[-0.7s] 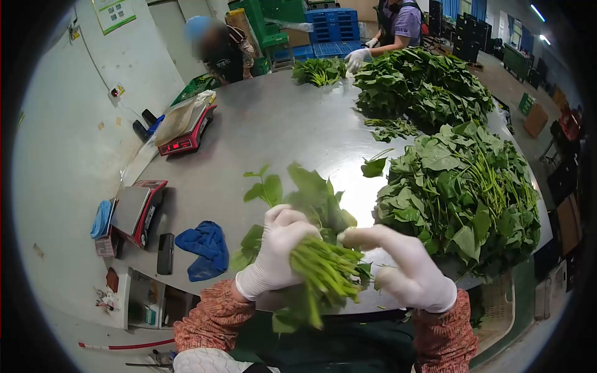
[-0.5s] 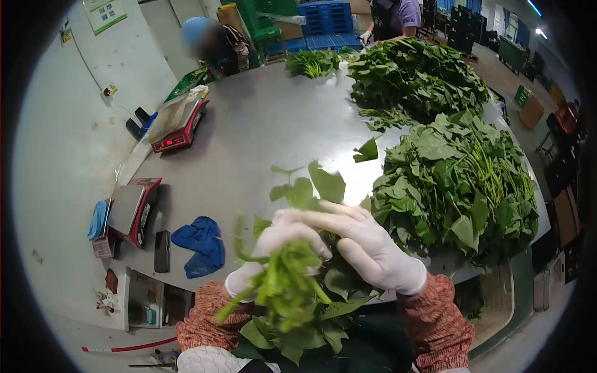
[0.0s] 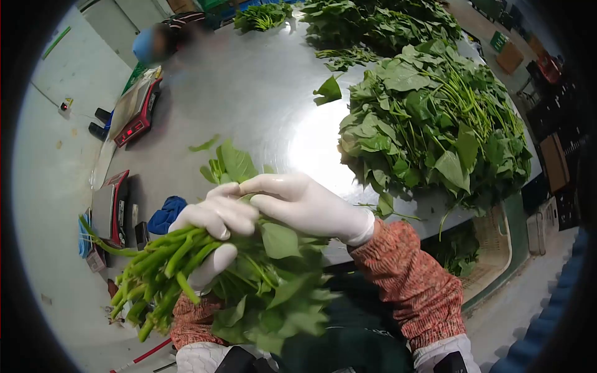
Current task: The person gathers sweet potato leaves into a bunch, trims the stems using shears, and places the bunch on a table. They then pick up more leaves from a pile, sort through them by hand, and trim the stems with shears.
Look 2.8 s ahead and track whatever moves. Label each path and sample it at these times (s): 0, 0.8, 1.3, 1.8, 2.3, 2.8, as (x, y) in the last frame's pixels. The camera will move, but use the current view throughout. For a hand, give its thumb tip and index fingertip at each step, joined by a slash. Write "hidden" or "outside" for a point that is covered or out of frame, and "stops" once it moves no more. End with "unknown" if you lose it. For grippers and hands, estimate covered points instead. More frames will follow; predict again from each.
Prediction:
bunch of sweet potato leaves: (229, 256) (175, 252) (231, 245) (310, 243) (319, 242) (340, 249)
orange-handled knife: hidden (281, 209) (363, 166) (381, 205) (409, 197) (425, 195)
left hand: (238, 247)/(219, 232) (160, 250)/(149, 234) (223, 252)/(213, 232) (307, 255)/(303, 236) (331, 242)/(333, 223) (362, 249)/(361, 232)
right hand: (259, 202)/(240, 189) (279, 238)/(288, 228) (353, 203)/(349, 181) (354, 212)/(371, 201) (374, 218)/(387, 205) (392, 219)/(400, 210)

